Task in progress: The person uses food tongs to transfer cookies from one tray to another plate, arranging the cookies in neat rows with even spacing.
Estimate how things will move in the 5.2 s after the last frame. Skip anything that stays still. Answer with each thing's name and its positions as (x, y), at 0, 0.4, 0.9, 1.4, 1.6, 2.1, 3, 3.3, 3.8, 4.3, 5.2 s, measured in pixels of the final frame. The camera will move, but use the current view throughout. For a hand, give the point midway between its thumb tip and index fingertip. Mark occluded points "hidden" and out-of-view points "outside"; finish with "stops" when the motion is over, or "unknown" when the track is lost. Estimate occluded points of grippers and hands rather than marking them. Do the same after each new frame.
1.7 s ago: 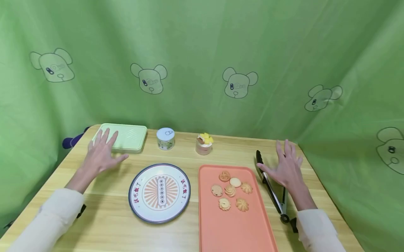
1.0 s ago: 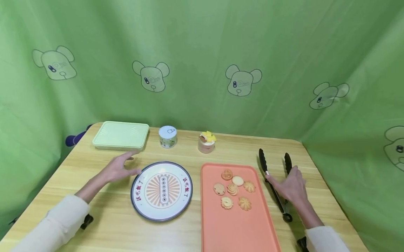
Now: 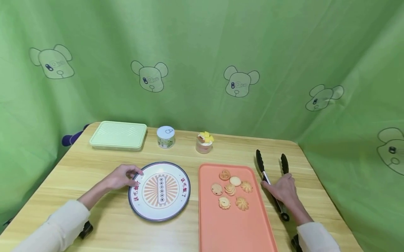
black-tipped metal tongs: (276, 184) (283, 177) (276, 176) (264, 182) (262, 183) (261, 184) (258, 183) (255, 180) (225, 171) (197, 170) (184, 175)
pretzel-shaped cookie: (224, 175) (224, 175) (224, 175) (224, 175) (224, 175) (224, 175) (226, 174) (222, 170) (195, 164) (169, 167) (157, 175)
right hand: (285, 177) (287, 168) (278, 168) (266, 176) (263, 178) (262, 181) (258, 181) (256, 177) (230, 171) (204, 172) (192, 176)

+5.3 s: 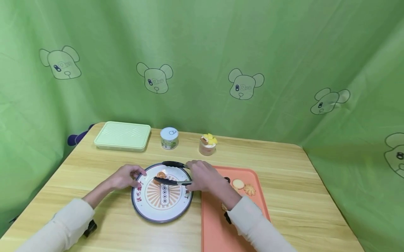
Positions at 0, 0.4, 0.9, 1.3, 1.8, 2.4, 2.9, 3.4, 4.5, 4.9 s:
black-tipped metal tongs: (191, 176) (213, 176) (240, 187) (248, 195) (253, 198) (249, 192) (229, 179) (207, 177) (219, 183) (240, 192)
round chocolate-chip cookie: (220, 192) (220, 192) (220, 192) (220, 192) (220, 191) (214, 184) (197, 174) (177, 174) (172, 178) (172, 178)
right hand: (197, 177) (217, 177) (243, 186) (252, 194) (256, 196) (251, 190) (233, 179) (213, 179) (223, 183) (241, 191)

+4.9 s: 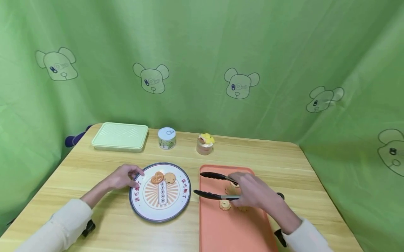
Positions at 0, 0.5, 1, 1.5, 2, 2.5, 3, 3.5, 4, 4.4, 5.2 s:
black-tipped metal tongs: (237, 190) (255, 204) (264, 213) (266, 214) (259, 204) (229, 188) (201, 183) (182, 186) (178, 189) (187, 185) (228, 187)
pale ring swirl cookie: (225, 204) (225, 204) (225, 204) (225, 202) (217, 193) (192, 182) (167, 180) (151, 187) (147, 189) stops
right hand: (238, 189) (254, 201) (262, 210) (264, 211) (257, 200) (231, 187) (205, 182) (188, 187) (185, 189) (193, 185) (230, 186)

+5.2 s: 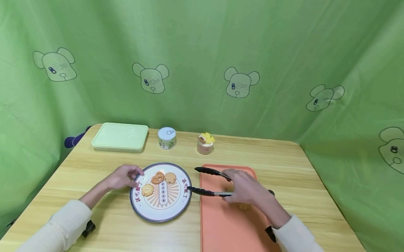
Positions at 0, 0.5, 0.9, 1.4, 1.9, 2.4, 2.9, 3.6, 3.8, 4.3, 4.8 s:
black-tipped metal tongs: (229, 186) (249, 194) (260, 199) (268, 202) (268, 203) (251, 192) (224, 182) (195, 188) (192, 189) (200, 187) (227, 185)
golden ridged swirl cookie: (231, 190) (231, 190) (231, 190) (232, 190) (231, 189) (215, 181) (189, 177) (163, 187) (161, 188) stops
right hand: (231, 185) (251, 192) (260, 196) (267, 200) (266, 201) (251, 190) (226, 182) (201, 188) (199, 189) (205, 187) (229, 185)

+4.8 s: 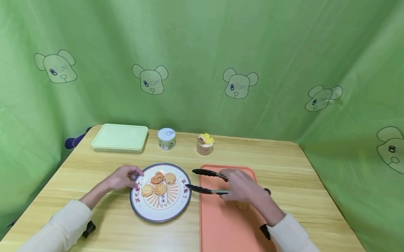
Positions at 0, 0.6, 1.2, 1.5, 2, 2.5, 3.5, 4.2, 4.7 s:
black-tipped metal tongs: (227, 185) (255, 187) (268, 191) (269, 192) (262, 187) (239, 181) (207, 189) (220, 189) (246, 191)
plain pale round cookie: (236, 182) (236, 182) (236, 182) (236, 181) (229, 176) (206, 172) (176, 188) stops
right hand: (229, 185) (256, 183) (269, 189) (270, 189) (263, 184) (241, 179) (212, 191) (223, 189) (247, 189)

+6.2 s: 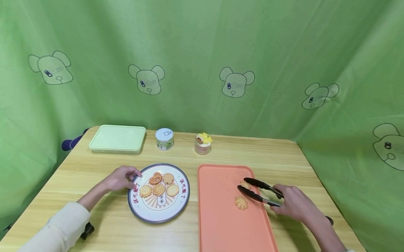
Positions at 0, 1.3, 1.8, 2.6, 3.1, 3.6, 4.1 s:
black-tipped metal tongs: (280, 200) (229, 185) (199, 189) (183, 199) (192, 196) (215, 192) (244, 192)
flower-shaped cookie: (244, 185) (193, 179) (164, 187) (151, 202) stops
right hand: (279, 197) (230, 184) (203, 187) (189, 199) (197, 196) (218, 191) (244, 190)

